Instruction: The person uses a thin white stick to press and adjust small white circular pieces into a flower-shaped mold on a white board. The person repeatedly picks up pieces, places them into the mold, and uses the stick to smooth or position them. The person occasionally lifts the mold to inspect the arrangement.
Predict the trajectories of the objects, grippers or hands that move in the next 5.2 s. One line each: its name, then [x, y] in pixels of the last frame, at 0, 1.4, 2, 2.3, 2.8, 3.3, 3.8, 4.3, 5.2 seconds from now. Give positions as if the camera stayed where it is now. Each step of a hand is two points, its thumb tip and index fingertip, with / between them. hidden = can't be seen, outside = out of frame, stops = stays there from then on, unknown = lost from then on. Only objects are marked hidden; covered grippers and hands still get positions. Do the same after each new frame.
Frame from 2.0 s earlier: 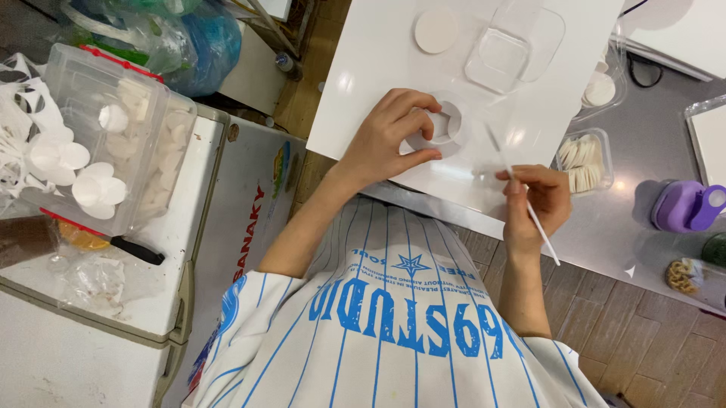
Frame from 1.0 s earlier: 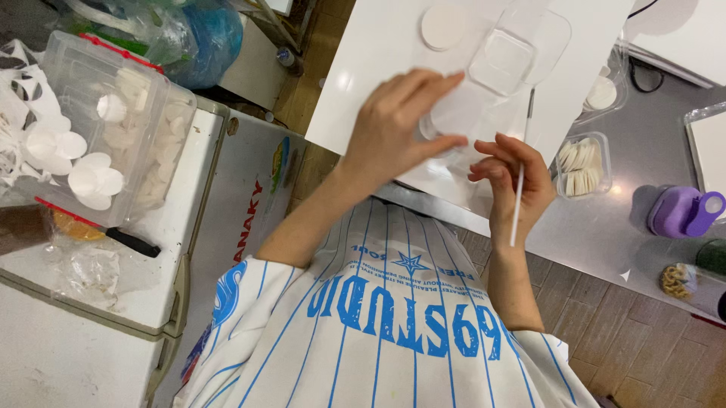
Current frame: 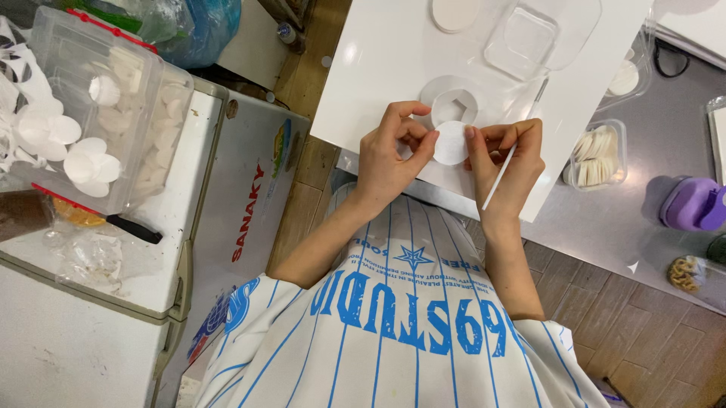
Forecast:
thin white brush: [515, 144] [510, 124] [601, 35] [573, 167] [520, 189] [551, 185] [537, 182] [551, 180] [500, 162]
ring mold with white petals: [450, 104] [463, 115] [458, 117] [451, 110] [452, 110] [451, 113] [451, 104] stops
white paper circle: hidden hidden hidden hidden hidden [484, 9] [491, 11] [487, 96] [449, 139]
left hand: [434, 135]/[424, 111] [463, 133]/[448, 131] [452, 137]/[444, 130] [450, 137]/[441, 130] [449, 140]/[443, 129] [438, 124]/[438, 113] [485, 44]/outside [475, 134]/[494, 55] [434, 123]/[417, 108]
right hand: [471, 125]/[502, 143] [480, 143]/[489, 148] [574, 5]/[570, 47] [546, 145]/[537, 123] [499, 167]/[494, 160] [534, 160]/[535, 154] [522, 158]/[522, 153] [533, 163]/[526, 147] [469, 128]/[493, 152]

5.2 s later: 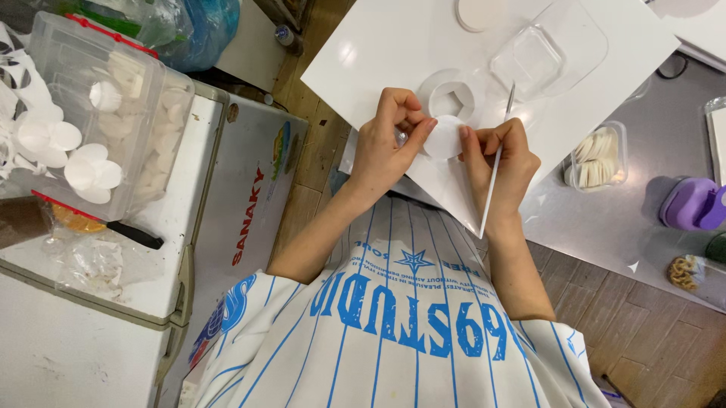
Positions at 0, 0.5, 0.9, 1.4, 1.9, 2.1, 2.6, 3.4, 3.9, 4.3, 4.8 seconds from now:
thin white brush: [497, 160] [498, 158] [495, 157] [494, 136] [480, 138] [487, 137] [612, 46] [515, 179] [536, 175] [541, 180] [542, 176]
ring mold with white petals: [448, 99] [448, 99] [449, 99] [450, 103] [453, 101] [457, 102] [450, 111] [440, 107] [438, 117] [446, 114] [446, 114]
left hand: [432, 121]/[414, 106] [433, 119]/[415, 105] [447, 128]/[443, 122] [449, 125]/[442, 122] [450, 125]/[434, 119] [444, 133]/[446, 116] [449, 137]/[452, 109] [454, 136]/[457, 81] [433, 139]/[465, 80] unknown
right hand: [466, 126]/[490, 150] [467, 122]/[492, 148] [464, 121]/[489, 147] [473, 130]/[485, 135] [463, 136]/[475, 137] [468, 132]/[479, 125] [565, 51]/[586, 50] [487, 157]/[481, 145] [510, 152]/[506, 142] [514, 159]/[510, 151] [515, 155]/[512, 146]

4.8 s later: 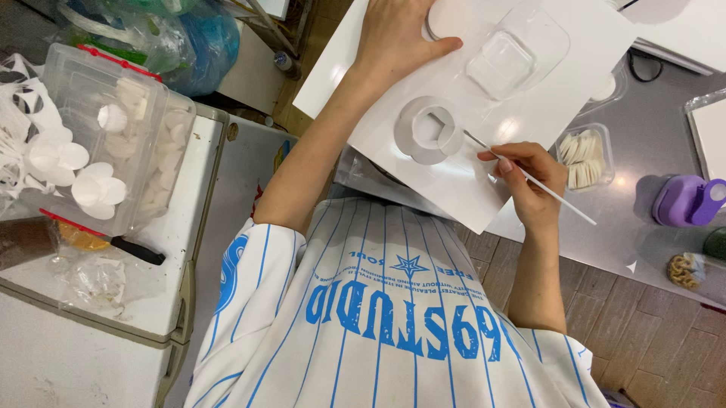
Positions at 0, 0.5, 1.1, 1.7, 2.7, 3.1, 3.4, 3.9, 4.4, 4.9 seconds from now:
thin white brush: [530, 177] [549, 171] [488, 175] [486, 163] [485, 171] [487, 161] [487, 157] [491, 155] [486, 155] [507, 145]
white paper circle: [451, 18] [438, 23] [427, 158] [425, 160] [425, 150] [431, 152] [431, 152] [431, 147] [430, 148] [443, 144]
left hand: [455, 44]/[440, 2] [442, 53]/[426, 1] [426, 158]/[421, 132] [426, 158]/[426, 132] [417, 161]/[411, 161] [421, 155]/[414, 158] [423, 146]/[415, 156] [421, 141]/[416, 153] [424, 142]/[413, 147] [439, 151]/[433, 143]
right hand: [502, 158]/[498, 150] [547, 162]/[518, 144] [449, 162]/[455, 157] [440, 166]/[450, 151] [443, 163]/[455, 151] [447, 150]/[458, 144] [449, 143]/[469, 148] [454, 133]/[482, 151] [449, 134]/[478, 153] [451, 150]/[471, 139]

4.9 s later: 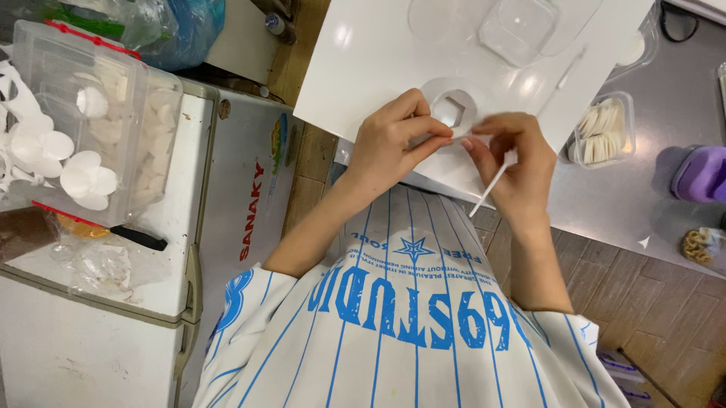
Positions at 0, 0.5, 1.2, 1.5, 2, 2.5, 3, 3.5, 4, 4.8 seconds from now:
thin white brush: [525, 136] [506, 121] [511, 119] [507, 122] [506, 133] [514, 129] [615, 133] [644, 99] [504, 201] [542, 179]
ring mold with white petals: [451, 109] [454, 111] [448, 124] [455, 119] [460, 120] [454, 120] [452, 132] [445, 131] [444, 120] [446, 120]
left hand: [450, 143]/[444, 134] [448, 147]/[447, 130] [453, 152]/[435, 146] [452, 148]/[443, 136] [452, 149]/[445, 140] [450, 148]/[443, 133] [446, 151]/[436, 141] [443, 161]/[433, 130] [447, 147]/[437, 119] [444, 141]/[472, 77]
right hand: [463, 140]/[486, 129] [454, 138]/[472, 135] [467, 136]/[485, 142] [455, 147]/[471, 138] [462, 151]/[475, 154] [459, 143]/[484, 142] [639, 110]/[609, 71] [633, 83]/[594, 67] [488, 182]/[478, 170] [534, 160]/[535, 152]

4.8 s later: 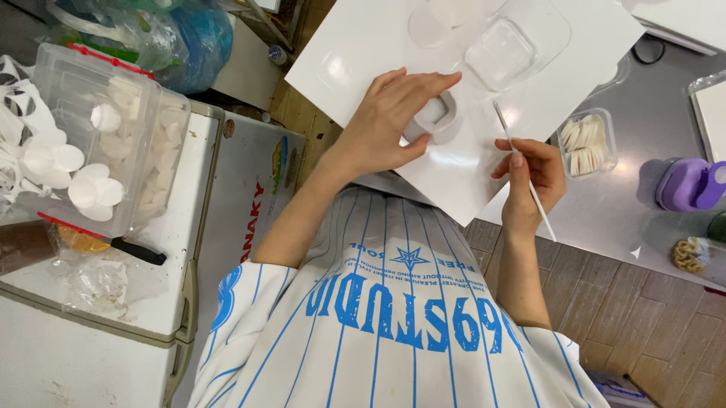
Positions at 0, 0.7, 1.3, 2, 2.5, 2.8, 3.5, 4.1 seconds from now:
ring mold with white petals: [431, 113] [395, 98] [425, 123] [427, 130] [428, 131] [433, 134] [436, 132] [439, 132]
left hand: [431, 135]/[453, 71] [339, 72]/[400, 44] [371, 101]/[438, 69] [383, 110]/[441, 79] [407, 155]/[443, 82] [368, 101]/[449, 83] [358, 95]/[450, 82] [403, 150]/[448, 94]

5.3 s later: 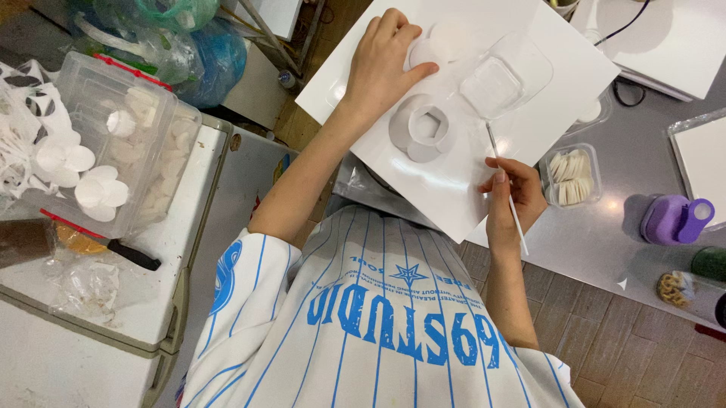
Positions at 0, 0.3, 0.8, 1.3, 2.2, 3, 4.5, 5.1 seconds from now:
thin white brush: [507, 188] [529, 187] [485, 152] [480, 137] [477, 140] [464, 138] [495, 181] [493, 188]
white paper circle: [429, 57] [407, 83] [425, 158] [419, 153] [418, 154] [423, 152] hidden hidden
white paper circle: hidden hidden hidden hidden hidden [447, 37] [478, 42] [448, 140]
left hand: [432, 65]/[415, 34] [397, 80]/[389, 79] [414, 147]/[411, 153] [413, 141]/[405, 151] [415, 140]/[403, 146] [426, 155]/[415, 141] [478, 37]/outside [438, 135]/[431, 132]
right hand: [501, 170]/[499, 163] [521, 179]/[506, 167] [442, 148]/[465, 157] [438, 140]/[459, 152] [433, 142]/[455, 158] [443, 152]/[449, 162] [456, 172]/[464, 167] [456, 174]/[471, 162]

